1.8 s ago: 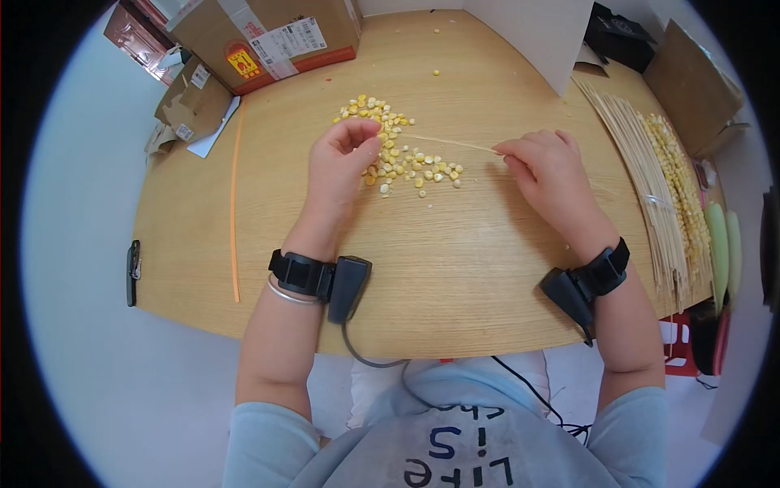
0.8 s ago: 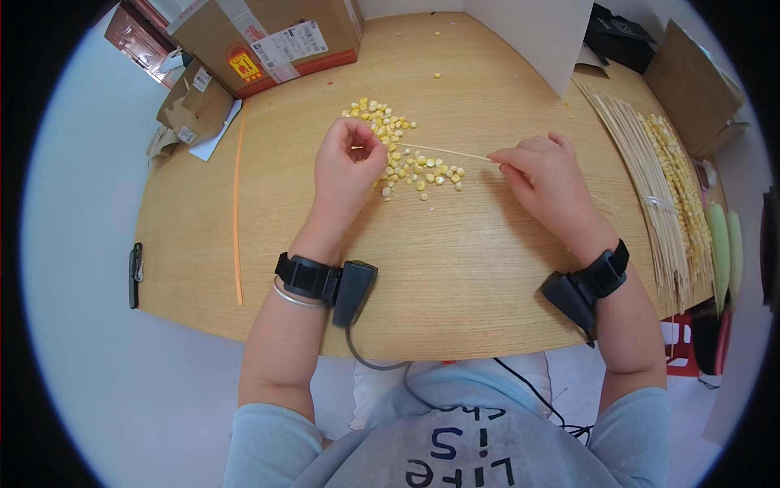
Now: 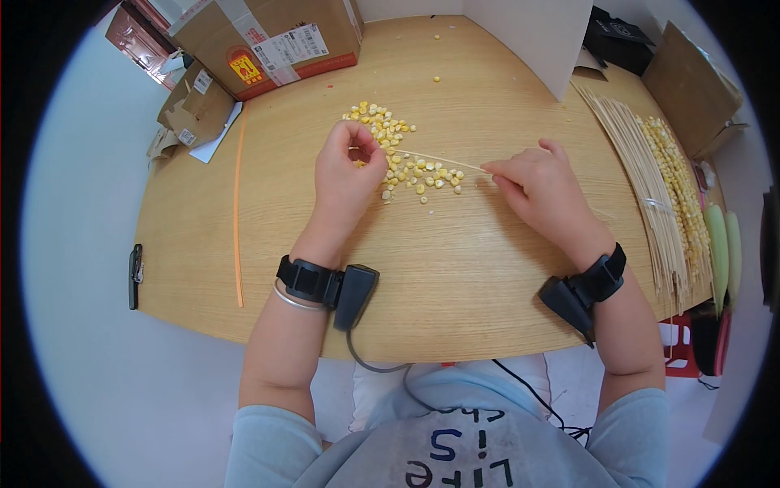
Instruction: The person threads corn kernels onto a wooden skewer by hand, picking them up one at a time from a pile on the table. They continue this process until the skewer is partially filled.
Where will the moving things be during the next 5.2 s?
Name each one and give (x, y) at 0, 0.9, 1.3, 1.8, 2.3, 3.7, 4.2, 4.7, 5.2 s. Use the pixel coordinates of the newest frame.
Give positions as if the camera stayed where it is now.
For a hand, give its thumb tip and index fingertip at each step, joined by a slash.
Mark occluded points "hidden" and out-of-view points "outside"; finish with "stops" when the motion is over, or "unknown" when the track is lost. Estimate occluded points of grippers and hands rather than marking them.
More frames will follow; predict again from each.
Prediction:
wooden skewer with corn kernels: (487, 172) (486, 176) (486, 178) (484, 175) (512, 155) (483, 175) (493, 165) (501, 154) (489, 166)
yellow corn kernel: hidden hidden hidden hidden hidden hidden (402, 165) (379, 143) (384, 143)
right hand: (503, 180)/(492, 172) (500, 185)/(489, 178) (498, 186)/(487, 179) (497, 185)/(487, 179) (520, 164)/(512, 157) (508, 182)/(493, 179) (515, 173)/(501, 170) (519, 165)/(508, 161) (508, 176)/(494, 171)

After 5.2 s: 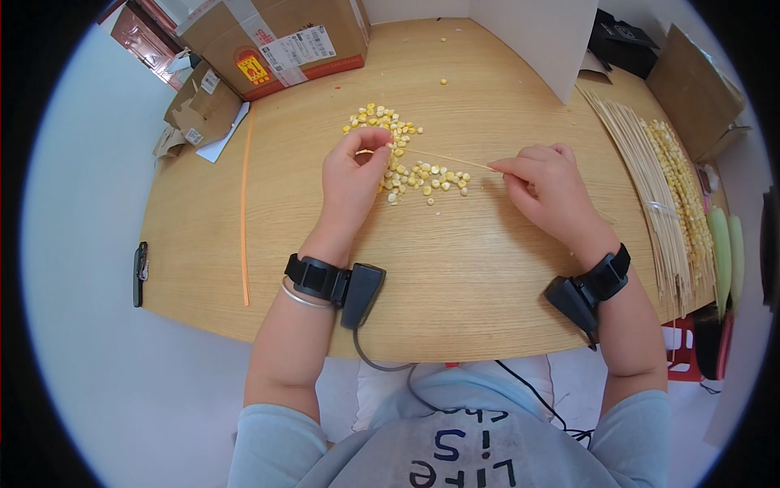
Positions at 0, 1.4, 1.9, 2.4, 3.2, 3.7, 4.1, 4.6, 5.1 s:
yellow corn kernel: (391, 145) (394, 147) (392, 148) (394, 150) (398, 153) (400, 156) (403, 157) (406, 160) (401, 154)
left hand: (388, 150)/(388, 139) (387, 146)/(377, 128) (387, 146)/(371, 129) (388, 149)/(369, 131) (395, 155)/(376, 132) (397, 157)/(379, 134) (401, 160)/(383, 135) (403, 161)/(386, 137) (399, 155)/(381, 133)

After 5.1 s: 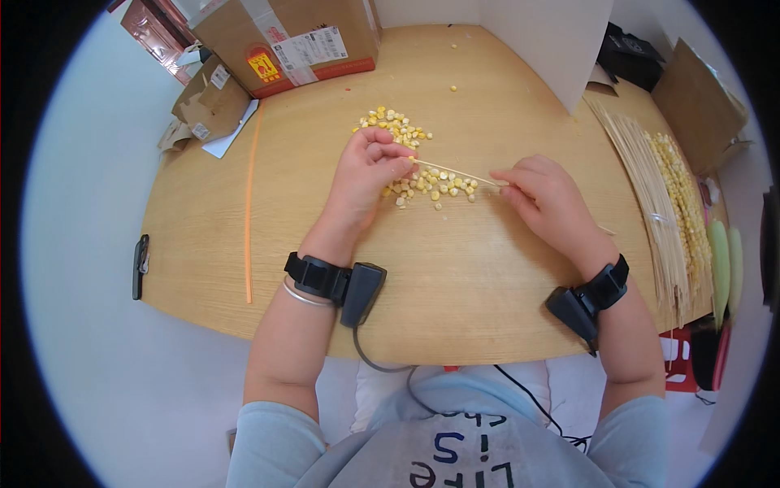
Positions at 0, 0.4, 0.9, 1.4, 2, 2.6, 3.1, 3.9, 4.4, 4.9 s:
wooden skewer with corn kernels: (495, 183) (473, 165) (436, 150) (419, 149) (402, 144) (426, 128) (459, 74) (444, 92) (444, 96) (443, 99)
yellow corn kernel: (412, 159) (355, 139) (352, 136) (367, 135) (428, 156) (460, 137) (490, 99) (477, 112) stops
left hand: (410, 159)/(392, 137) (350, 141)/(334, 134) (346, 139)/(331, 136) (357, 136)/(346, 132) (417, 154)/(396, 135) (416, 160)/(401, 134) (379, 151)/(368, 136) (441, 199)/(440, 186) (440, 195)/(440, 190) (394, 158)/(391, 150)
right hand: (508, 195)/(501, 183) (532, 190)/(519, 159) (528, 178)/(529, 176) (519, 184)/(523, 183) (503, 200)/(508, 195) (530, 165)/(526, 163) (539, 152)/(537, 152) (534, 156)/(533, 154) stops

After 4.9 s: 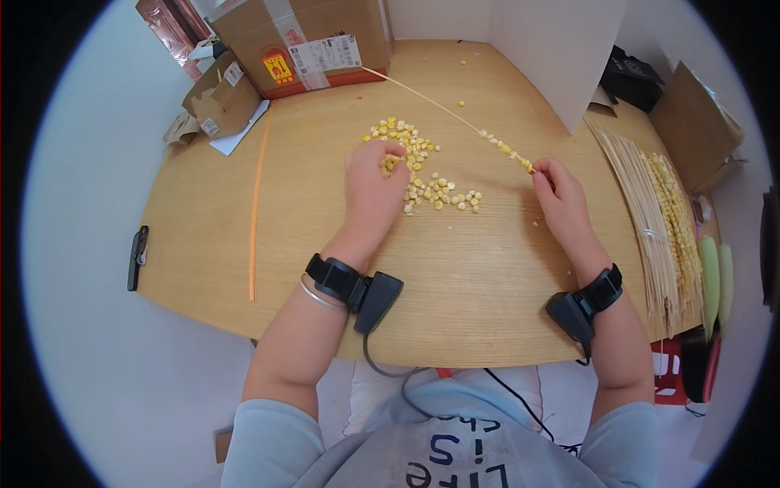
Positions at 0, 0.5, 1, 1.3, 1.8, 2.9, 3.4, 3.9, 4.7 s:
wooden skewer with corn kernels: (453, 113) (451, 123) (451, 126) (451, 124) (451, 135) hidden (452, 139) stops
yellow corn kernel: (483, 133) (481, 139) (479, 140) (479, 140) (478, 146) hidden (479, 149) hidden hidden
left hand: (404, 167)/(402, 159) (376, 156)/(375, 144) (394, 168)/(395, 160) (386, 157)/(381, 151) (388, 162)/(391, 152) (405, 179)/(405, 169) (386, 159)/(383, 153) (401, 186)/(407, 183) (402, 197)/(400, 192)

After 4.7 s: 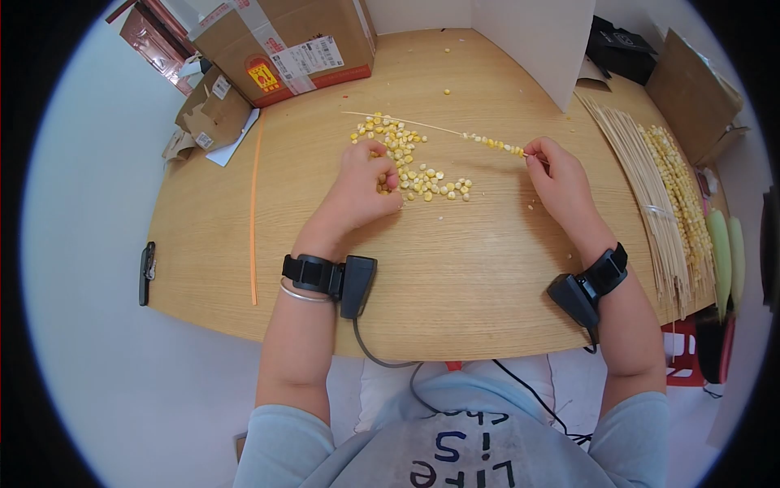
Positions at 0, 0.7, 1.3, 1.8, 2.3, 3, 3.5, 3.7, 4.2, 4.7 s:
wooden skewer with corn kernels: (436, 128) (438, 126) (440, 124) (448, 155) (450, 146) (510, 147) (513, 148) (512, 147) (492, 158) (490, 164)
pale corn kernel: hidden hidden hidden hidden hidden hidden hidden (450, 197) (381, 146) (379, 146)
left hand: (391, 192)/(388, 186) (385, 176)/(381, 172) (357, 147)/(354, 139) (346, 153)/(350, 148) (357, 150)/(351, 146) (382, 153)/(377, 152) (444, 202)/(449, 193) (444, 198)/(444, 192) (376, 146)/(370, 140) (374, 147)/(361, 139)

